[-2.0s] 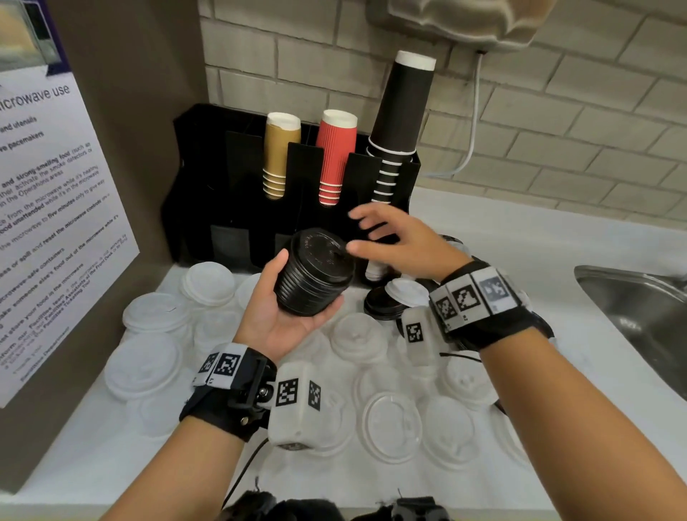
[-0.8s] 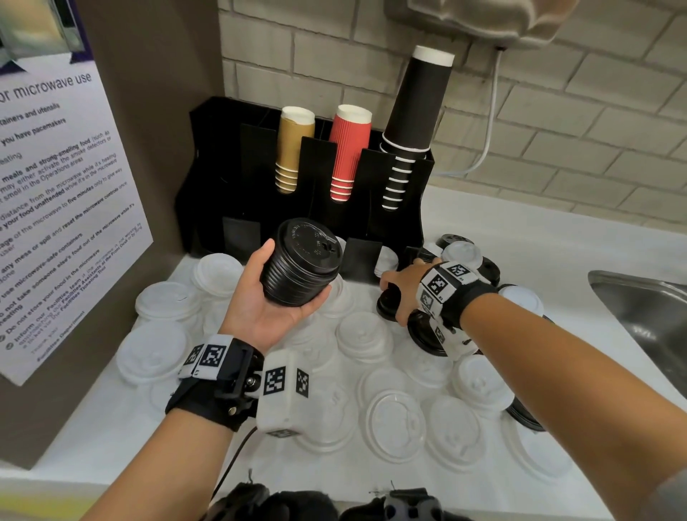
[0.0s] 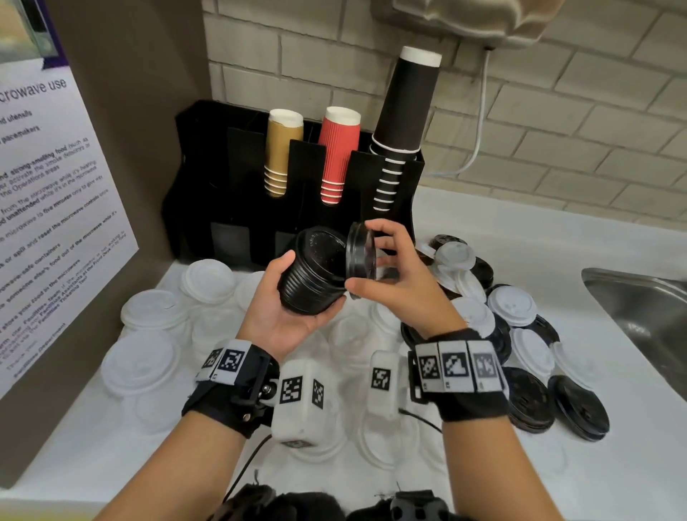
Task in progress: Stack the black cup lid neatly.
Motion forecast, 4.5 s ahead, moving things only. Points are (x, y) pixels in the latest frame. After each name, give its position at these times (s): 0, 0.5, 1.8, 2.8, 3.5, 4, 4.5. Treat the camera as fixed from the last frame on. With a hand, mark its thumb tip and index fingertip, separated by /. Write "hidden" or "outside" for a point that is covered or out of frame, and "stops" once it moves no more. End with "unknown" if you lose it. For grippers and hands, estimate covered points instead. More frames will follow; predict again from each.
stack of black cup lids: (315, 272) (337, 281) (339, 265) (353, 279) (358, 269) (363, 269) (373, 279)
black cup lid: (360, 257) (360, 262) (345, 242) hidden hidden hidden hidden
black cup lid: (412, 334) (412, 334) (404, 273) (365, 249) (367, 242) (374, 242) (383, 253)
black cup lid: (498, 337) (498, 337) (498, 337) (498, 337) (498, 337) (476, 334) (467, 258)
left hand: (296, 253)/(329, 255) (323, 263)/(347, 264) (311, 250)/(344, 250) (320, 253)/(359, 255) (336, 249)/(366, 246) (339, 249)/(370, 247) (357, 260)/(371, 253)
right hand: (343, 284)/(363, 225) (347, 295)/(353, 227) (401, 284)/(409, 246) (364, 272)/(352, 230) (463, 260)/(453, 265) (462, 348)/(466, 308) (438, 256)/(461, 226)

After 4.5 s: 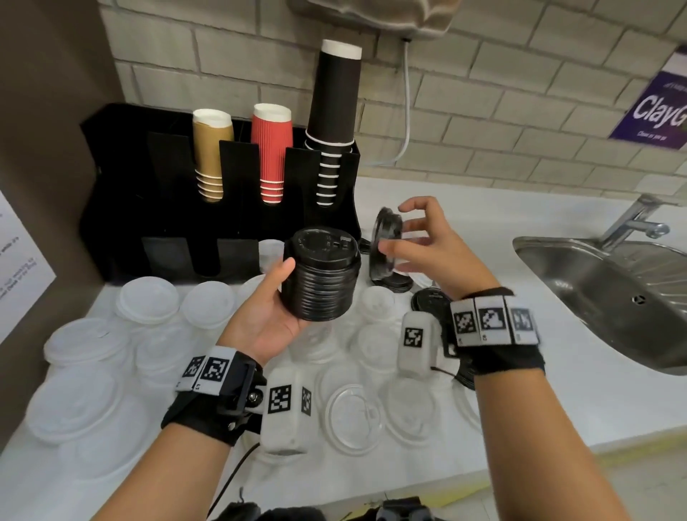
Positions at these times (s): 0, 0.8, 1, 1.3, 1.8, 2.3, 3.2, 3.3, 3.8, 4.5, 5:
stack of black cup lids: (321, 274) (331, 291) (332, 289) (332, 283) (332, 279) (323, 277) (322, 287) (325, 288) (336, 289) (315, 268) (317, 271)
black cup lid: (384, 244) (327, 260) (328, 259) (329, 251) (331, 250) (328, 250) hidden hidden hidden hidden hidden
black cup lid: (432, 304) (432, 304) (432, 304) (432, 304) (432, 304) (431, 310) (348, 256) (346, 256) (347, 257) (325, 240) (326, 244)
left hand: (301, 258)/(317, 249) (310, 277)/(321, 256) (308, 275)/(321, 256) (309, 272)/(326, 260) (306, 264)/(321, 254) (292, 265)/(313, 254) (299, 273)/(314, 258) (304, 274)/(317, 256) (316, 276)/(324, 256) (289, 260)/(309, 244) (290, 262)/(308, 245)
right hand: (379, 244)/(397, 212) (328, 265)/(328, 248) (329, 268)/(330, 248) (334, 269)/(337, 249) (353, 249)/(353, 222) (414, 318)/(434, 295) (348, 263)/(353, 233) (347, 262)/(350, 235) (341, 272)/(339, 244) (427, 388)/(409, 337) (443, 347)/(441, 303)

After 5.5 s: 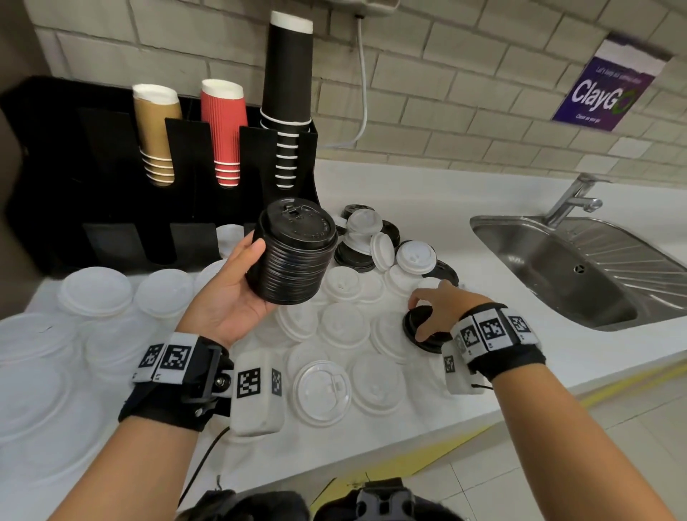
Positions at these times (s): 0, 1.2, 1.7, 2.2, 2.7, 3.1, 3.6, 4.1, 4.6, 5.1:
stack of black cup lids: (292, 252) (322, 254) (327, 251) (331, 249) (321, 241) (318, 243) (284, 257) (294, 261) (304, 254) (265, 235)
black cup lid: (425, 328) (344, 212) (352, 208) (358, 205) (340, 208) (339, 208) hidden hidden hidden hidden
black cup lid: hidden hidden hidden hidden (466, 319) (458, 303) (325, 214) (313, 219) (327, 214) (280, 200)
left hand: (264, 243)/(280, 227) (297, 244)/(310, 231) (307, 243)/(313, 226) (311, 237)/(320, 225) (296, 230)/(312, 219) (293, 234)/(309, 218) (263, 248)/(273, 231) (269, 257)/(275, 233) (282, 244)/(288, 226) (238, 231)/(248, 212)
right hand: (417, 339)/(410, 309) (331, 236)/(325, 208) (339, 229)/(329, 208) (340, 232)/(338, 207) (462, 318)/(474, 304) (449, 298)/(459, 280) (317, 235)/(320, 181) (303, 233)/(282, 193) (309, 236)/(294, 195) (363, 253)/(371, 260)

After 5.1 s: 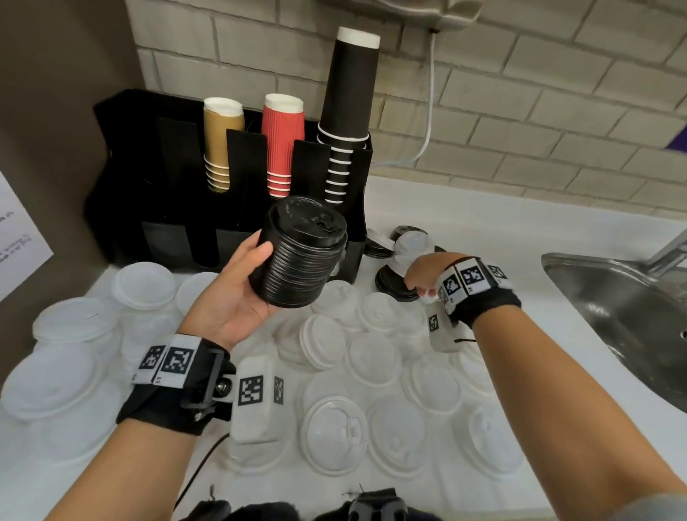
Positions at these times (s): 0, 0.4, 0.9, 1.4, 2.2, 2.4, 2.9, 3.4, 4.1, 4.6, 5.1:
stack of black cup lids: (298, 252) (304, 243) (300, 237) (311, 253) (302, 258) (297, 245) (282, 214) (273, 209) (279, 216) (312, 252) (301, 235)
black cup lid: (309, 221) (315, 213) (308, 206) hidden hidden hidden hidden hidden hidden hidden hidden
black cup lid: (395, 284) (393, 276) (386, 261) (321, 205) (276, 213) (292, 209) (286, 176) (281, 171) (286, 177) (319, 217) (307, 198)
black cup lid: (377, 248) (377, 248) (377, 248) (377, 248) (377, 248) (377, 248) (377, 245) (377, 242) (388, 234) (386, 266) (379, 278)
left hand: (270, 246)/(286, 227) (278, 235)/(294, 218) (281, 225)/(302, 218) (291, 237)/(305, 224) (278, 247)/(293, 232) (270, 235)/(283, 223) (251, 202)/(268, 197) (244, 198)/(254, 192) (255, 205)/(267, 199) (290, 239)/(305, 234) (277, 219)/(296, 215)
right hand: (406, 282)/(414, 290) (396, 283)/(388, 259) (376, 261)/(386, 244) (330, 223)/(340, 196) (302, 240)/(302, 208) (387, 170)/(387, 163) (370, 239)/(372, 234) (366, 237)/(372, 218) (377, 232)/(383, 210) (359, 276)/(359, 248) (369, 290)/(379, 257)

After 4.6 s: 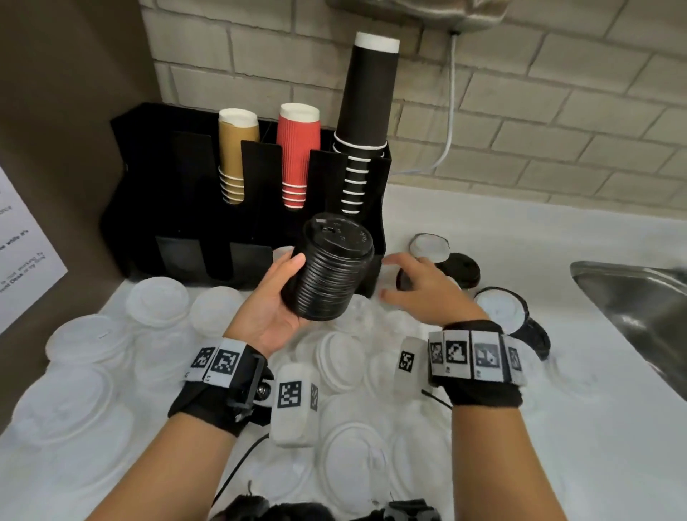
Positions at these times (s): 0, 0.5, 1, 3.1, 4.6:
stack of black cup lids: (328, 267) (318, 250) (327, 250) (348, 246) (359, 258)
black cup lid: (339, 235) (328, 216) (339, 218) hidden hidden
black cup lid: (407, 280) (398, 292) (409, 250) (360, 210) hidden
black cup lid: (509, 301) (509, 301) hidden (494, 297) (388, 213)
left hand: (306, 255)/(321, 248) (293, 235)/(312, 229) (308, 239)/(322, 229) (320, 236)/(342, 226) (330, 248)/(339, 232)
right hand: (378, 291)/(378, 261) (388, 305)/(397, 269) (419, 237)/(423, 237) (510, 299)/(510, 301) (374, 214)/(368, 188)

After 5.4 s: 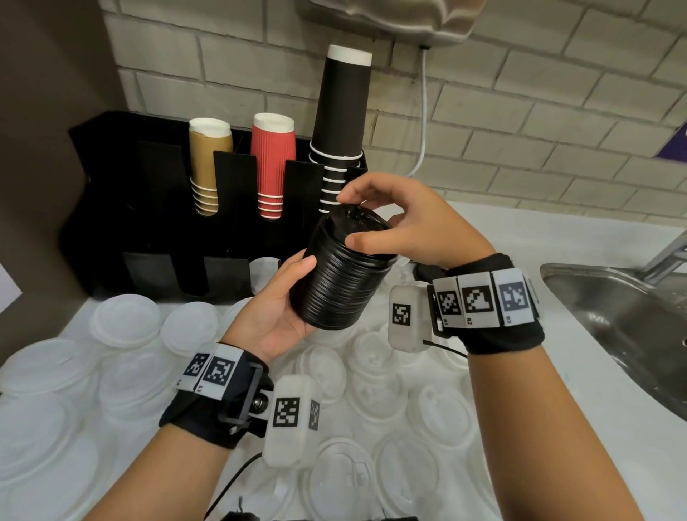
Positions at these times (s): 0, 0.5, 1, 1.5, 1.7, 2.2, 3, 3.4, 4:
stack of black cup lids: (342, 270) (342, 270) (310, 234) (310, 242) (323, 250) (325, 268) (337, 271) (333, 259) (331, 251)
black cup lid: (361, 230) (361, 231) (323, 196) (322, 205) (337, 214) hidden hidden hidden hidden
black cup lid: (427, 273) (427, 273) (427, 273) (428, 251) (419, 207) hidden (355, 221) (360, 223) (349, 212)
left hand: (317, 259)/(333, 250) (316, 259)/(330, 247) (278, 226)/(297, 219) (280, 233)/(296, 223) (297, 244)/(310, 231) (305, 259)/(315, 242) (313, 264)/(325, 247) (302, 254)/(321, 242) (299, 246)/(324, 234)
right hand: (347, 237)/(341, 201) (347, 243)/(336, 206) (411, 250)/(420, 251) (420, 243)/(431, 234) (428, 203)/(434, 192) (364, 224)/(370, 206) (347, 240)/(351, 223) (452, 232)/(459, 222) (471, 332)/(481, 331)

